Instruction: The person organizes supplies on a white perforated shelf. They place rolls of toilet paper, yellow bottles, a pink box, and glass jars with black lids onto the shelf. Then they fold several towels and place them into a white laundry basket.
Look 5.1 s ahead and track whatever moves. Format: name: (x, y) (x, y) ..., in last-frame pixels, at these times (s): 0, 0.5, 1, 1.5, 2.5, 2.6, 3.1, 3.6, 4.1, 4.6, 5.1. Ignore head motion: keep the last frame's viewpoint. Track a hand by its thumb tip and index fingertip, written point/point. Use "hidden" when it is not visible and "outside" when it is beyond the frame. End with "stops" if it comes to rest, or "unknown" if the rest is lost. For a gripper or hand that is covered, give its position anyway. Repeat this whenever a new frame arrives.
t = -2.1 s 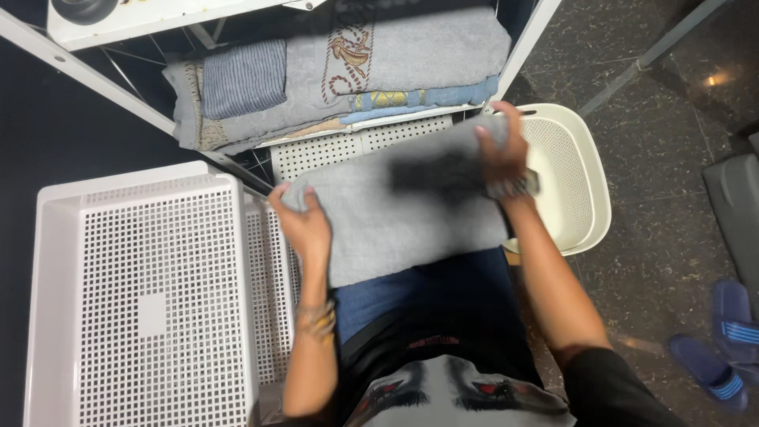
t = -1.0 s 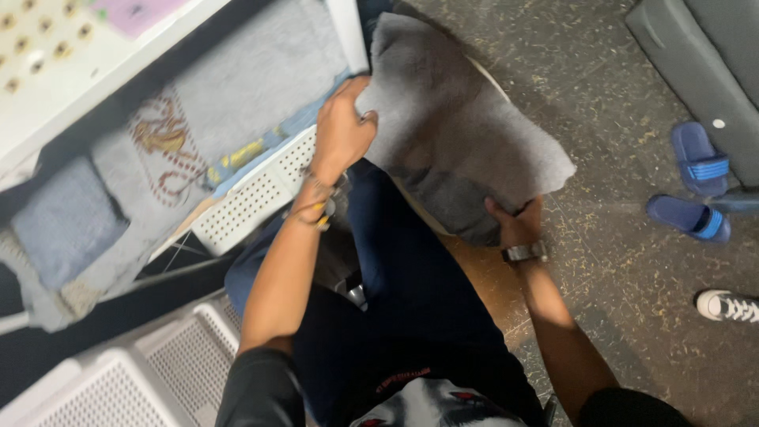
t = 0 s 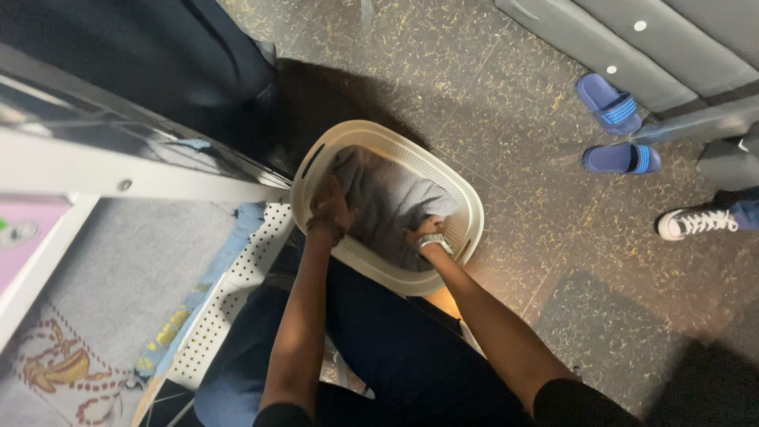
plain gray towel: (389, 204) (349, 283) (349, 283) (349, 283) (349, 283) (349, 283) (349, 283) (349, 283) hidden hidden hidden
gray towel with brown and gold embroidery: (113, 297) (113, 297) (124, 301) (199, 368) outside outside outside (287, 410) (331, 260) (385, 188) (385, 191)
left hand: (359, 207)/(338, 181) (250, 334)/(226, 326) (55, 366)/(107, 325) outside outside outside outside outside (272, 299)/(230, 275) (335, 174)/(325, 173) (349, 190)/(326, 166)
right hand: (399, 233)/(436, 210) (289, 290)/(286, 265) (145, 249)/(214, 222) (295, 299)/(335, 288) (329, 316)/(303, 293) (410, 346)/(382, 324) (328, 332)/(322, 297) (341, 322)/(344, 269) (421, 257)/(451, 203) (422, 224)/(458, 186) (437, 223)/(451, 184)

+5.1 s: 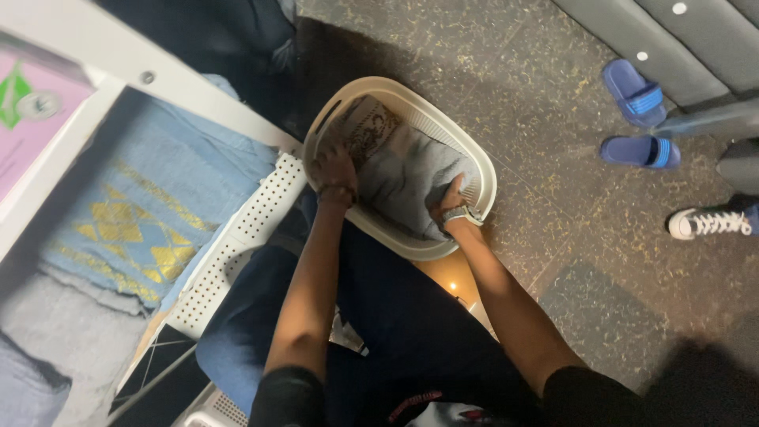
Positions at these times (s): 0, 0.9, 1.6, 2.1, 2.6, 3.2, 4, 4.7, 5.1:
gray towel with brown and gold embroidery: (401, 166) (369, 237) stops
blue towel with gold diamonds: (154, 202) (154, 202) (154, 202) (156, 195) (111, 255) (289, 359) outside (291, 336) (307, 329)
left hand: (362, 164)/(341, 136) (336, 314)/(329, 305) (228, 294)/(222, 277) (156, 269)/(156, 246) (54, 361)/(74, 311) outside outside (225, 399)/outside (249, 408)/(221, 409)
right hand: (450, 206)/(468, 167) (330, 312)/(311, 264) (287, 249)/(283, 230) (180, 176)/(208, 187) (154, 211)/(177, 191) (340, 305)/(341, 300) (457, 384)/(423, 369) (291, 302)/(307, 234) (329, 276)/(337, 232)

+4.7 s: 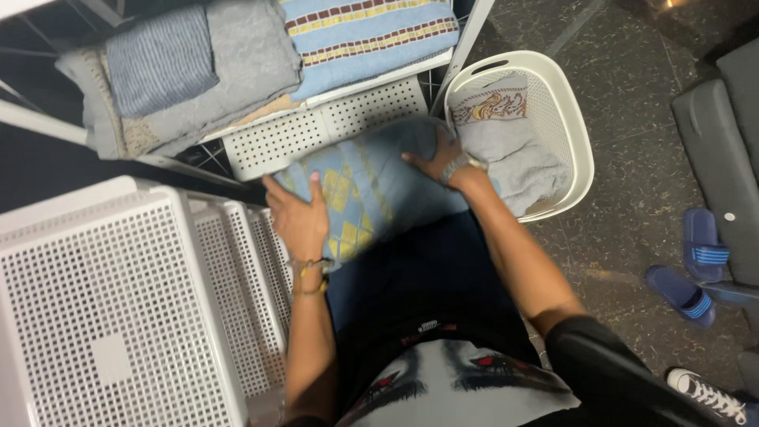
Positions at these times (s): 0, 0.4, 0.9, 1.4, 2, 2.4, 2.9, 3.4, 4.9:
blue towel with gold diamonds: (374, 190) (385, 196) (511, 131) (518, 141) (537, 164) stops
small blue-gray pinstriped cloth: (161, 59) (161, 59) (161, 59) (161, 59) (161, 59) (161, 59) (165, 64) (390, 135) (508, 91)
left hand: (313, 184)/(263, 183) (331, 199)/(293, 198) (456, 96)/(445, 47) (509, 104)/(508, 77) (435, 187)/(433, 160) (341, 177)/(337, 164) (145, 69)/(160, 122) (373, 153)/(363, 151) (480, 117)/(473, 99)
right hand: (402, 158)/(439, 126) (431, 169)/(453, 148) (574, 178)/(595, 172) (532, 175)/(563, 188) (470, 199)/(481, 181) (405, 202)/(410, 159) (385, 188)/(388, 159) (425, 154)/(459, 116) (478, 132)/(484, 114)

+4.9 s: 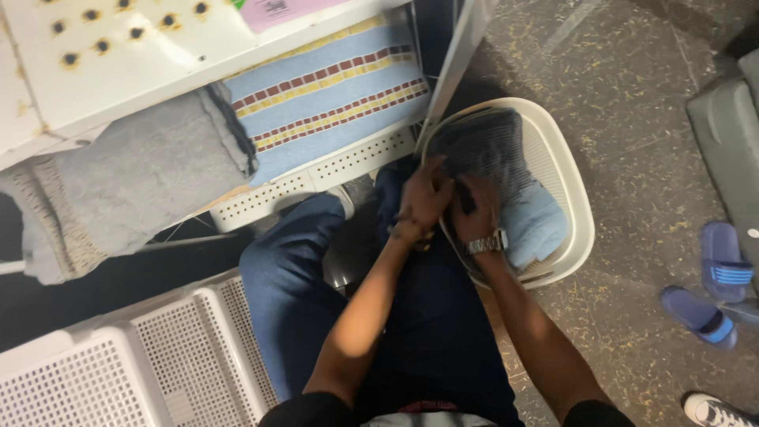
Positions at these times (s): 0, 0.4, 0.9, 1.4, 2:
small blue-gray pinstriped cloth: (480, 154) (469, 166) stops
gray towel with beige band: (130, 184) (130, 184) (106, 191) (226, 231) (336, 284)
left hand: (452, 181)/(444, 157) (246, 209)/(219, 219) (109, 220)/(152, 224) (193, 290)/(222, 273) (287, 274)/(250, 231)
right hand: (453, 193)/(458, 174) (338, 185)/(339, 167) (163, 154)/(237, 117) (353, 199)/(387, 161) (383, 228)/(387, 178)

